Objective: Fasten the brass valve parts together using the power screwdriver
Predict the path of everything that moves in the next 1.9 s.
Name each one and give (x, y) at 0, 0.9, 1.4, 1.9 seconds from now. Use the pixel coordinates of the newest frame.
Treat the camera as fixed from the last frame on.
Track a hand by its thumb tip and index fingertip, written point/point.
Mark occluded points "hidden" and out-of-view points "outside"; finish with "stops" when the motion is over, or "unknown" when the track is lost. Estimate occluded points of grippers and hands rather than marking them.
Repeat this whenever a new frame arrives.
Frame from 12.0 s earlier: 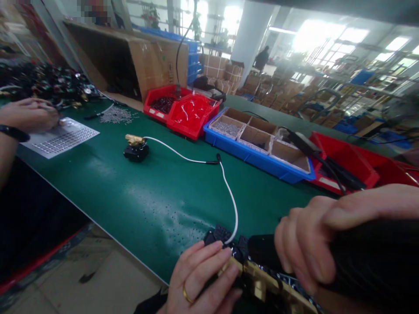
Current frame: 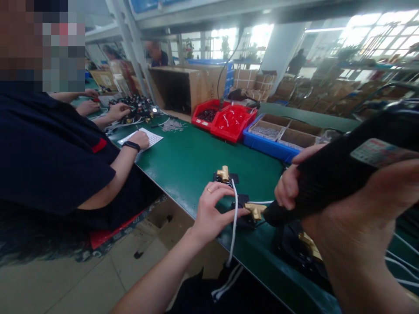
black power screwdriver: (340, 170) (366, 165) (376, 171) (389, 174)
brass valve on black base with white wire: (247, 214) (261, 215) (261, 215) (258, 218)
brass valve on black base with white wire: (224, 178) (226, 180) (232, 183) (234, 183)
left hand: (249, 210)/(238, 196) (262, 164)/(263, 155) (248, 169)/(249, 182) (260, 214)/(266, 210)

